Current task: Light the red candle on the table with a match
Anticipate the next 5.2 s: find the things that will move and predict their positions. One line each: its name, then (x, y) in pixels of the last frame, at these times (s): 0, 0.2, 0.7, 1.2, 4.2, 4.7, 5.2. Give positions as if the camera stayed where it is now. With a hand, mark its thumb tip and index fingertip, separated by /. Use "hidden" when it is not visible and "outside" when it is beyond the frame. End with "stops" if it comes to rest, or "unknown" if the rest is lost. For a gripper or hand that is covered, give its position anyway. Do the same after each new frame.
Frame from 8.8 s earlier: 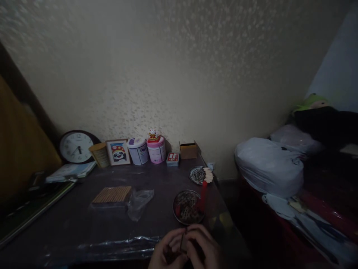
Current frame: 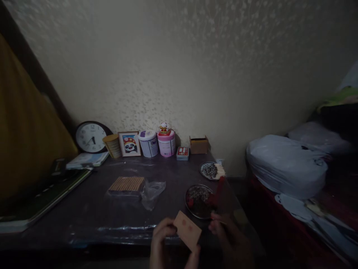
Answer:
small brown cardboard matchbox: hidden (180, 217) (188, 224) (189, 226) (167, 212) (157, 206) (156, 205)
right hand: (216, 221)/(211, 218) (216, 222)/(212, 218) (221, 219)/(217, 218) (220, 221)/(211, 226) (234, 215)/(232, 208) unknown

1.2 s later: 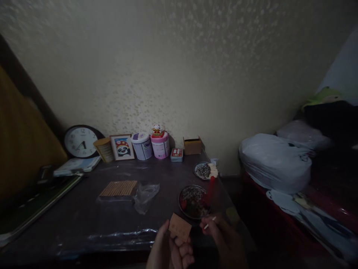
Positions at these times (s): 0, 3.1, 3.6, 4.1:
small brown cardboard matchbox: (180, 227) (159, 214) (148, 209) (148, 208)
wooden matchstick: (209, 223) (208, 216) stops
left hand: (176, 221)/(187, 231) (155, 221)/(152, 218) (146, 216)/(145, 213) (146, 215)/(144, 213)
right hand: (210, 220)/(202, 226) (224, 213)/(222, 206) unknown

